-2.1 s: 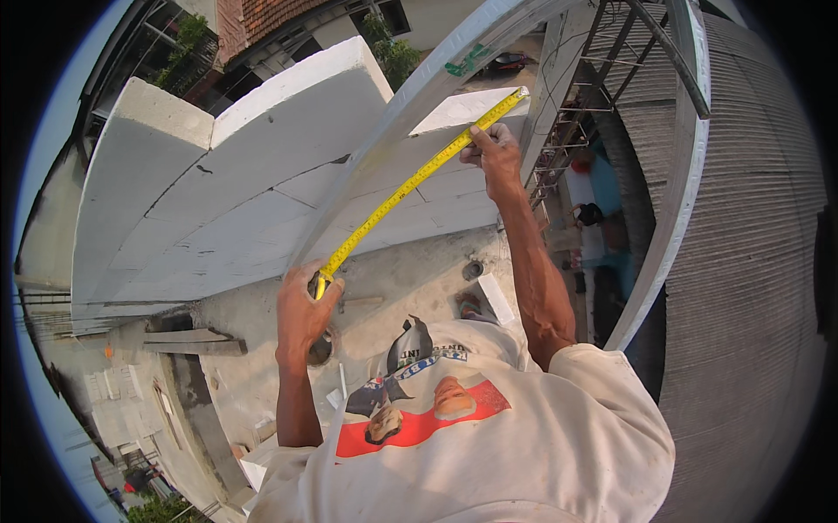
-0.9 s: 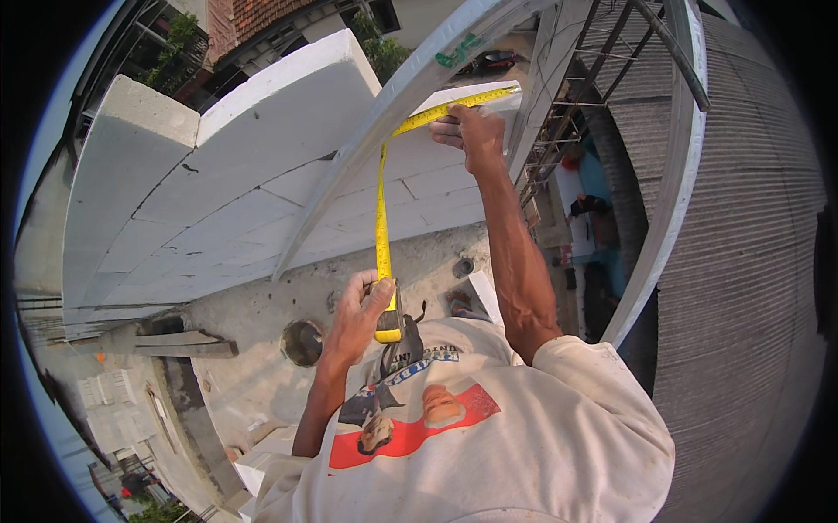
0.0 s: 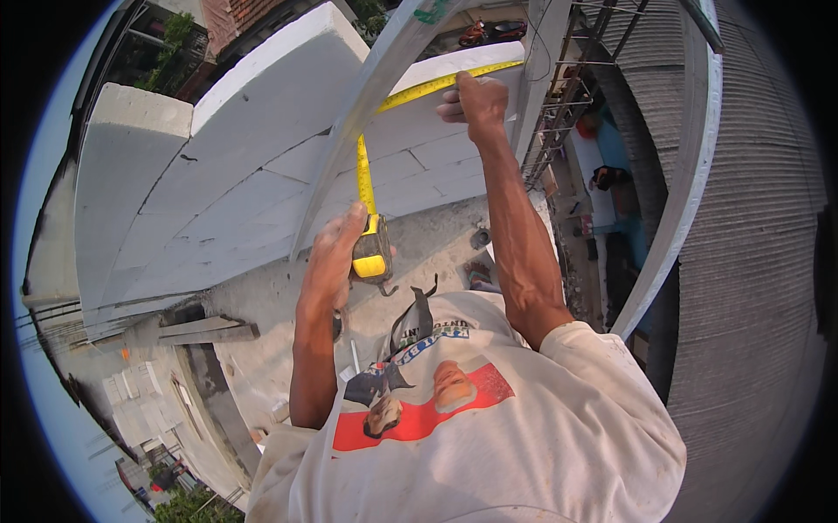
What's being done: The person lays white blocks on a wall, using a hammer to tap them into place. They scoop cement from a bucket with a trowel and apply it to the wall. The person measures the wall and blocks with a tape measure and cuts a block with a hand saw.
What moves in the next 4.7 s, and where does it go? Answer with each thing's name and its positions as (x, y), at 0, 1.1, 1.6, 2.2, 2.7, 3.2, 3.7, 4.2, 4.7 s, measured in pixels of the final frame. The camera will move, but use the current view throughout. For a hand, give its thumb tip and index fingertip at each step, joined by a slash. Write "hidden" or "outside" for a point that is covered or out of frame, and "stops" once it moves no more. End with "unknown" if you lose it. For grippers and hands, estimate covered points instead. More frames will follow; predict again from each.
yellow tape measure: (371, 248) (342, 326) (170, 257) (179, 162) (199, 137) (202, 138) (172, 178) (170, 184) (168, 199)
left hand: (354, 203)/(376, 220) (358, 331)/(353, 308) (179, 254)/(166, 231) (186, 160)/(188, 136) (205, 139)/(204, 111) (209, 137)/(209, 110) (179, 179)/(176, 149) (176, 184)/(172, 155) (180, 194)/(174, 165)
right hand: (461, 78)/(456, 87) (430, 178)/(431, 184) (297, 80)/(315, 92) (449, 12)/(426, 18) outside (368, 3)/(360, 8) outside outside outside

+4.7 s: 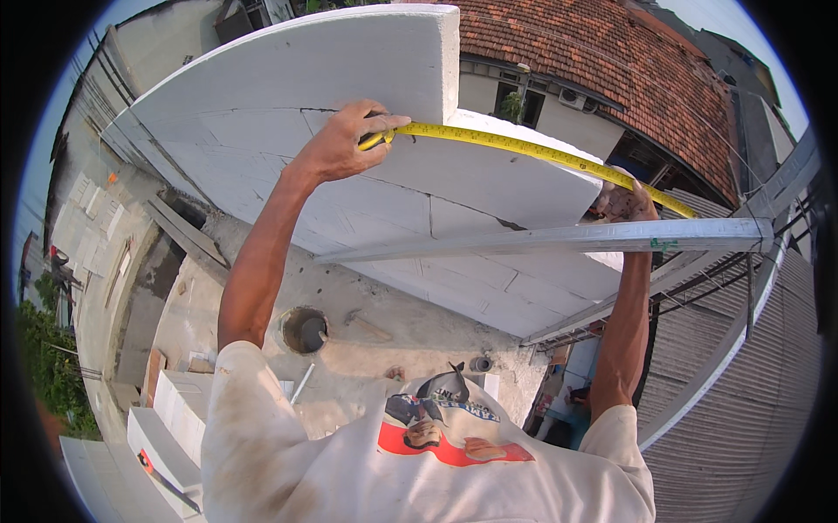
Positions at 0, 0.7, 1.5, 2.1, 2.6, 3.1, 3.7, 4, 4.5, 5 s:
yellow tape measure: (375, 137) (372, 406) (328, 467) (311, 496) (297, 514) outside outside outside stops
left hand: (388, 147)/(408, 123) (381, 411)/(376, 392) (313, 463)/(319, 457) (301, 502)/(302, 494) (289, 518)/(297, 514) outside outside outside outside outside
right hand: (644, 184)/(617, 168) (629, 267)/(623, 259) (381, 370)/(384, 367) (288, 389)/(293, 381) (269, 455)/(273, 451) outside (277, 496)/(281, 492) (301, 509)/(308, 503) (290, 519)/(295, 516) (286, 518)/(292, 514)

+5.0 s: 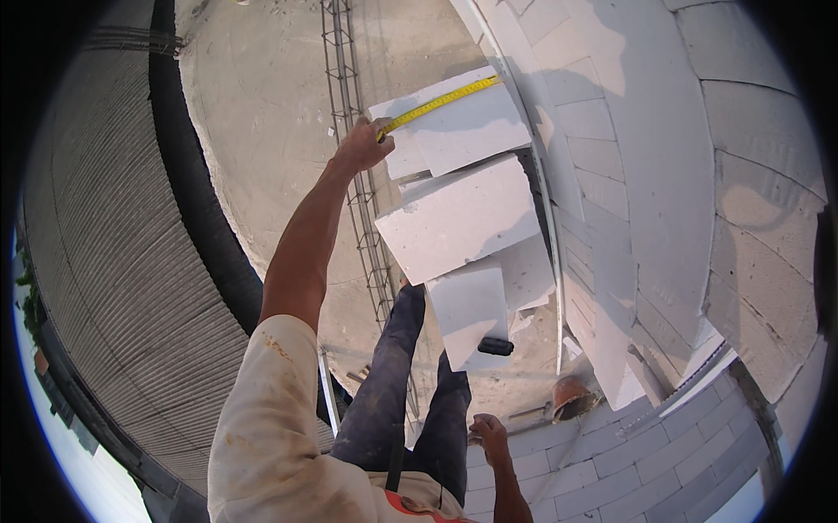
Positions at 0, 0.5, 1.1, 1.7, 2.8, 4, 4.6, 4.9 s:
yellow tape measure: (381, 133) (358, 282) (339, 436) (327, 391) (403, 430) (454, 435) (468, 447) (499, 473)
short white block: (461, 120) (461, 120) (459, 123) (427, 141) (528, 459) (619, 460) (511, 462) (483, 440)
left hand: (389, 140)/(388, 120) (359, 273)/(346, 253) (343, 410)/(333, 404) (327, 373)/(319, 362) (430, 424)/(419, 400) (478, 427)/(472, 419) (488, 436)/(478, 427) (507, 461)/(501, 450)
right hand: (477, 420)/(475, 419) (494, 251)/(506, 244) (489, 144)/(533, 135) (423, 186)/(457, 184) (522, 470)/(513, 464) (613, 468)/(606, 458) (519, 470)/(504, 464) (492, 448)/(480, 445)

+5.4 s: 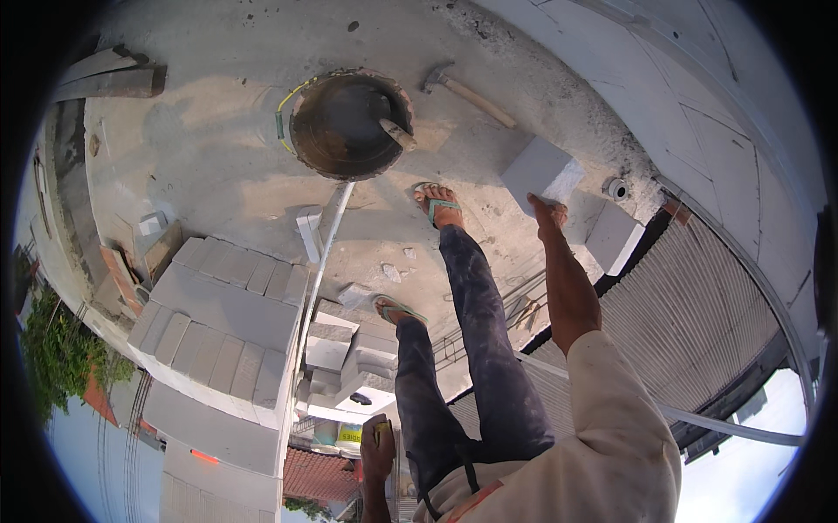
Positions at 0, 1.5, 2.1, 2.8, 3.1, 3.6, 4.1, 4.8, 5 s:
yellow tape measure: (382, 435) (277, 453) (268, 465) (270, 430) (276, 419) (279, 406) (253, 438) (269, 429) (259, 430)
long white block: (212, 429) (212, 429) (215, 431) (211, 404) (210, 394) (203, 385) (201, 412) (207, 392) (208, 370)
left hand: (384, 429)/(381, 419) (271, 463)/(273, 452) (268, 472)/(270, 463) (277, 438)/(270, 425) (279, 423)/(274, 414) (282, 410)/(280, 397) (251, 441)/(254, 424) (274, 432)/(265, 416) (267, 434)/(260, 421)
right hand: (530, 197)/(554, 204) (157, 405)/(148, 382) (157, 412)/(143, 394) (137, 377)/(134, 356) (138, 367)/(136, 346) (127, 355)/(127, 332) (175, 407)/(177, 408) (163, 390)/(159, 396) (159, 367)/(154, 365)

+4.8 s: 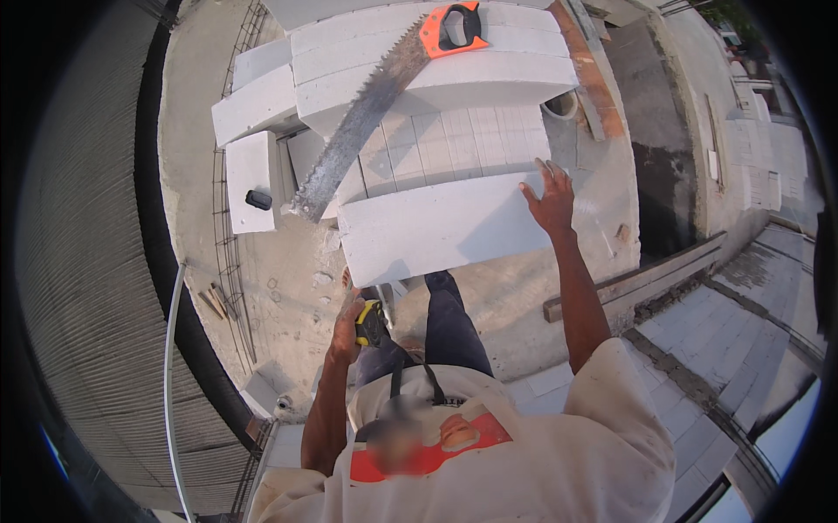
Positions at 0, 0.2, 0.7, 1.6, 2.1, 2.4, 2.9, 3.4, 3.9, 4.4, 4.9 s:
yellow tape measure: (369, 323) (381, 304) (412, 226) (468, 210) (383, 303) (392, 281) (352, 206) (348, 202) (343, 205) stops
long white block: (448, 229) (446, 228) (485, 218) (488, 218) (476, 205) stops
left hand: (359, 301)/(373, 295) (363, 287)/(375, 283) (410, 213)/(396, 206) (471, 197)/(460, 190) (386, 277)/(396, 286) (394, 256)/(408, 271) (351, 205)/(351, 200) (356, 198)/(356, 198) (354, 195)/(354, 197) (354, 198)/(354, 200) (354, 198)/(350, 203)
right hand: (522, 187)/(535, 164) (527, 185)/(537, 168) (570, 241)/(583, 236) (423, 290)/(419, 292) (417, 306)/(413, 288) (429, 279)/(420, 261) (574, 158)/(576, 153) (577, 161)/(579, 153) (575, 162)/(579, 155) (572, 164)/(572, 156) (571, 166)/(573, 159)

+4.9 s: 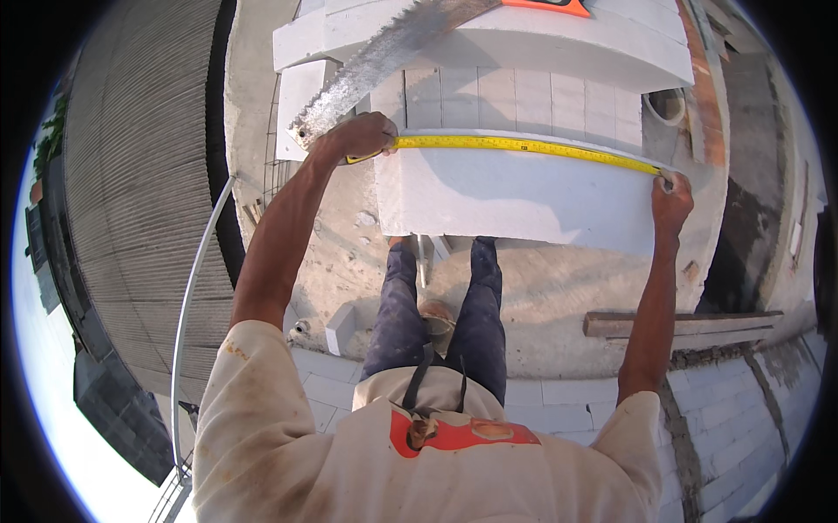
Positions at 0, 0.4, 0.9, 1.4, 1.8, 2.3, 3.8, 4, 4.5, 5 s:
yellow tape measure: (364, 149) (369, 188) (357, 262) (334, 303) (417, 157) (482, 90) (511, 97) stops
hand saw with orange handle: (412, 39) (412, 39) (412, 39) (412, 39) (412, 39) (412, 39) (698, 344) (677, 302) (667, 254) (664, 260)
left hand: (390, 144)/(386, 149) (388, 184)/(383, 188) (385, 266)/(382, 254) (351, 307)/(358, 269) (416, 166)/(418, 124) (494, 124)/(492, 74) (520, 245)/(522, 190) (534, 225)/(541, 158) (543, 227)/(539, 158) (545, 225)/(543, 156)
right hand: (660, 177)/(664, 170) (652, 216)/(658, 213) (653, 251)/(656, 245) (631, 220)/(629, 213) (572, 127)/(572, 121) (547, 23)/outside (645, 442)/(640, 432) (650, 396)/(648, 393) (667, 335)/(664, 339) (660, 347)/(659, 346)

